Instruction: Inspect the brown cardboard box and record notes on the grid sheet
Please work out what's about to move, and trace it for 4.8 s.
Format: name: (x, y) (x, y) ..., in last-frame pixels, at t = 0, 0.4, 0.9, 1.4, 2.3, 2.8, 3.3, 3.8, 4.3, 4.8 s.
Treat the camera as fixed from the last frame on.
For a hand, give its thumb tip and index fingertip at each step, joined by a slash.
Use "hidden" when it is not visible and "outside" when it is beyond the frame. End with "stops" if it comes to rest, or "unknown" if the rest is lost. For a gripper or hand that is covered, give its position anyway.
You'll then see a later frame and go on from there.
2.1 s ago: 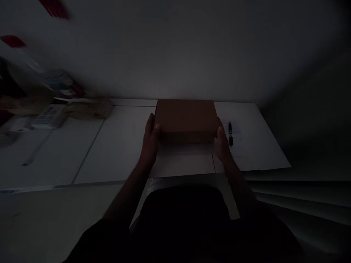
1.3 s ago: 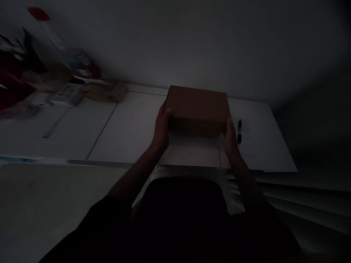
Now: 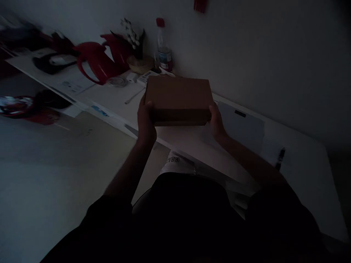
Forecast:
brown cardboard box: (179, 99) (172, 105) (173, 108) (172, 107) (208, 121) stops
black pen: (280, 159) (280, 159) (280, 159) (280, 159) (280, 159) (280, 159) (280, 159) (280, 163) (302, 150) (315, 164)
left hand: (151, 103)/(153, 92) (145, 108)/(147, 98) (147, 111)/(150, 102) (148, 111)/(145, 101) (236, 161)/(243, 160) (263, 205)/(257, 200) (271, 203)/(283, 204) (270, 202)/(279, 197) (267, 201)/(279, 197) (267, 199)/(276, 196)
right hand: (211, 103)/(204, 97) (199, 105)/(194, 100) (199, 107)/(195, 102) (200, 108)/(194, 101) (229, 123)/(225, 127) (243, 154)/(244, 158) (287, 153)/(284, 152) (280, 153)/(275, 156) (300, 154)/(294, 147) (304, 152)/(289, 152)

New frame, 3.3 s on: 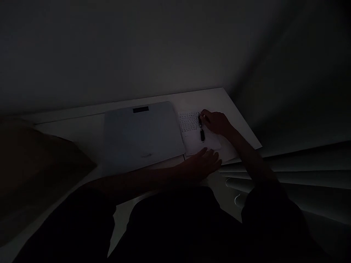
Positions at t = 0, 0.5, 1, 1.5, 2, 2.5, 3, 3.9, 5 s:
black pen: (201, 128) (202, 130) (204, 110) (214, 117) (214, 121) (214, 120) stops
left hand: (213, 170)/(221, 162) (213, 169)/(217, 157) (212, 170)/(217, 158) (211, 168)/(215, 159) stops
right hand: (200, 118)/(201, 117) (198, 121)/(199, 124) (206, 113)/(202, 109) (204, 112)/(201, 116) (196, 123)/(204, 127) (197, 120)/(204, 127) stops

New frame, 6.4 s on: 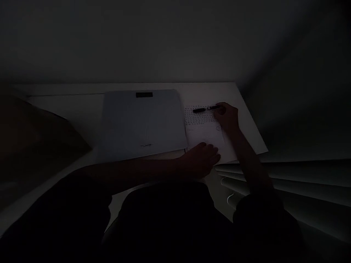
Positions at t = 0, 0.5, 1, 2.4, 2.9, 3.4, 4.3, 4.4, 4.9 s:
brown cardboard box: (34, 146) (34, 146) (34, 146) (4, 152) outside outside (96, 106) (106, 106) (139, 109)
left hand: (212, 163)/(217, 158) (210, 169)/(217, 163) (163, 176)/(165, 168) outside outside outside outside/(11, 110) (9, 130)/(26, 106) (77, 121)/(85, 102)
right hand: (215, 112)/(215, 105) (220, 106)/(215, 107) (218, 106)/(215, 109) unknown

